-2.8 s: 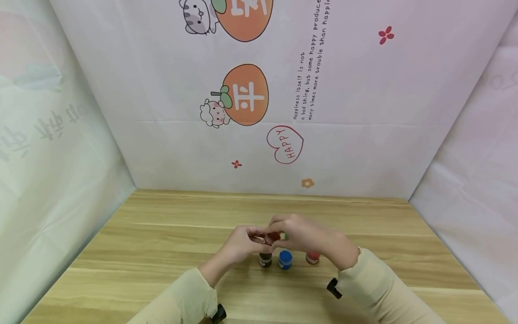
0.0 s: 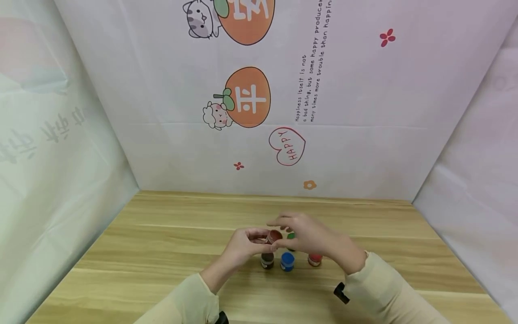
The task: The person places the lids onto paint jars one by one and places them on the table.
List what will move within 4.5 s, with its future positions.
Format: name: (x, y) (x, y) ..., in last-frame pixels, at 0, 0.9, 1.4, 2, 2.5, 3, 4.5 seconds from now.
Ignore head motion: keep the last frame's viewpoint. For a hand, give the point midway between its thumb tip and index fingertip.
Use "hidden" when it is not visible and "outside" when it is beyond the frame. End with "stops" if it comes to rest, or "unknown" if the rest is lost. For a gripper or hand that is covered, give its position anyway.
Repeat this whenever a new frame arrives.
reddish-brown paint jar: (265, 239) (267, 240) (271, 243) (271, 244) (267, 239) (267, 233) (255, 246)
reddish-brown jar lid: (275, 237) (275, 239) (277, 237) (277, 238) (273, 234) (273, 230) (255, 239)
left hand: (280, 241) (281, 242) (279, 243) (279, 244) (277, 240) (278, 233) (261, 246)
right hand: (275, 237) (276, 242) (278, 241) (277, 242) (275, 235) (274, 232) (298, 234)

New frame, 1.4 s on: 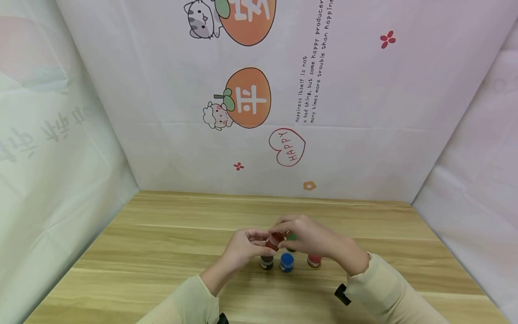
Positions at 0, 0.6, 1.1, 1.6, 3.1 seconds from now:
reddish-brown paint jar: (270, 244) (271, 244) (267, 239) (267, 233) (255, 246)
reddish-brown jar lid: (277, 238) (277, 239) (273, 235) (272, 231) (255, 240)
left hand: (279, 244) (279, 245) (276, 241) (278, 234) (260, 247)
right hand: (278, 241) (277, 243) (275, 236) (274, 232) (297, 235)

